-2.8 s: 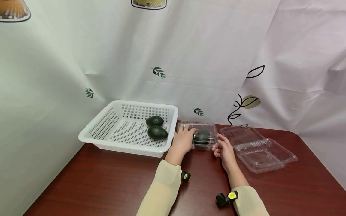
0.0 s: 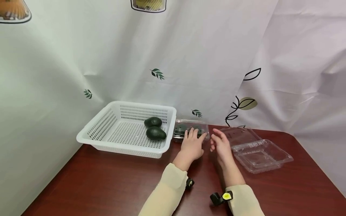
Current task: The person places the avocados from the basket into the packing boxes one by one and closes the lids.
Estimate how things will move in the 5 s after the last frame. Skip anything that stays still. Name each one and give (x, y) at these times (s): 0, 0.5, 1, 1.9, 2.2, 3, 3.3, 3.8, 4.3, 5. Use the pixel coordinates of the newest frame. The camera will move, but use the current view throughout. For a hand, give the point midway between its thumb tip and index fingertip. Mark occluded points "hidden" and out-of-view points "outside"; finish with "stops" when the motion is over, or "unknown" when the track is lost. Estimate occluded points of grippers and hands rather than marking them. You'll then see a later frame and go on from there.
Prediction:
clear plastic clamshell box: (255, 150) (255, 150) (251, 150) (243, 149) (241, 149) (236, 148) (234, 147) stops
left hand: (204, 143) (201, 139) (195, 136) (195, 131) (191, 127) (158, 111) (152, 102) (151, 115) (155, 121) (155, 123)
right hand: (214, 133) (296, 140) unknown

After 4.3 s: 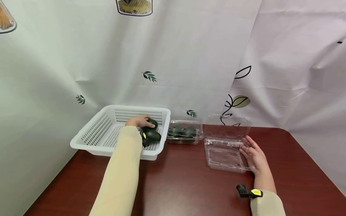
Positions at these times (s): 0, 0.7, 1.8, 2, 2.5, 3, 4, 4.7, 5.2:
dark green avocado: (151, 125) (151, 125) (147, 119) (146, 115) (150, 112) (152, 111) (162, 111) (173, 111) (180, 113)
left hand: (149, 123) (149, 125) (147, 118) (146, 114) (149, 111) (152, 109) (163, 109) (174, 107) (182, 109)

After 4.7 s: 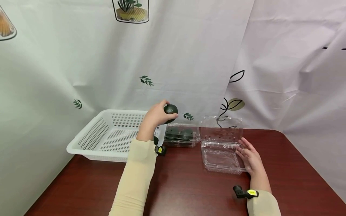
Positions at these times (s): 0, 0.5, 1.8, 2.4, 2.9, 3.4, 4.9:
dark green avocado: (170, 113) (176, 115) (190, 120) (197, 121) (201, 124) (204, 127) (214, 149)
left hand: (171, 110) (178, 112) (193, 116) (199, 118) (203, 121) (207, 123) (218, 141)

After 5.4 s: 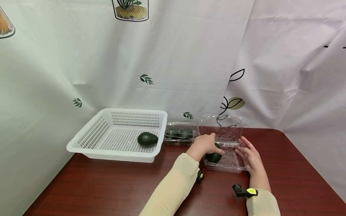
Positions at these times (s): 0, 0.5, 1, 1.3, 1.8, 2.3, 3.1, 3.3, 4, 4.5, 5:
left hand: (219, 145) (218, 150) (219, 149) (220, 149) (220, 150) (209, 133) (151, 117) (147, 128) (148, 138) (149, 139) (147, 136)

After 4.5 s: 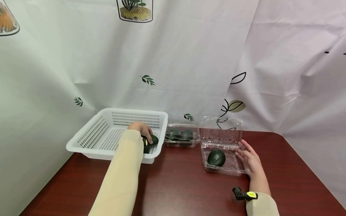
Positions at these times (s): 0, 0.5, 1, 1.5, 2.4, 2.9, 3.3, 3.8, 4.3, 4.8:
dark green avocado: (150, 140) (149, 135) (151, 126) (155, 121) (166, 117) (173, 116) (182, 116) (187, 119) (193, 123) (202, 126)
left hand: (149, 140) (148, 136) (151, 127) (156, 121) (166, 117) (173, 116) (182, 115) (186, 118) (192, 122) (200, 124)

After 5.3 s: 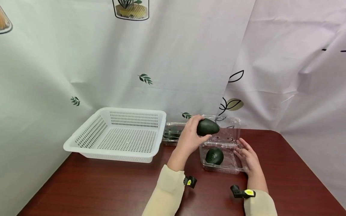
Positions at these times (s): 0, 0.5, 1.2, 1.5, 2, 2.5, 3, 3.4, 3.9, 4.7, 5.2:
dark green avocado: (208, 127) (211, 127) (220, 130) (224, 134) (233, 149) (234, 155) (234, 158) stops
left hand: (206, 127) (211, 127) (220, 130) (225, 135) (234, 149) (234, 155) (233, 158) (233, 159) (224, 144) (204, 132) (205, 135)

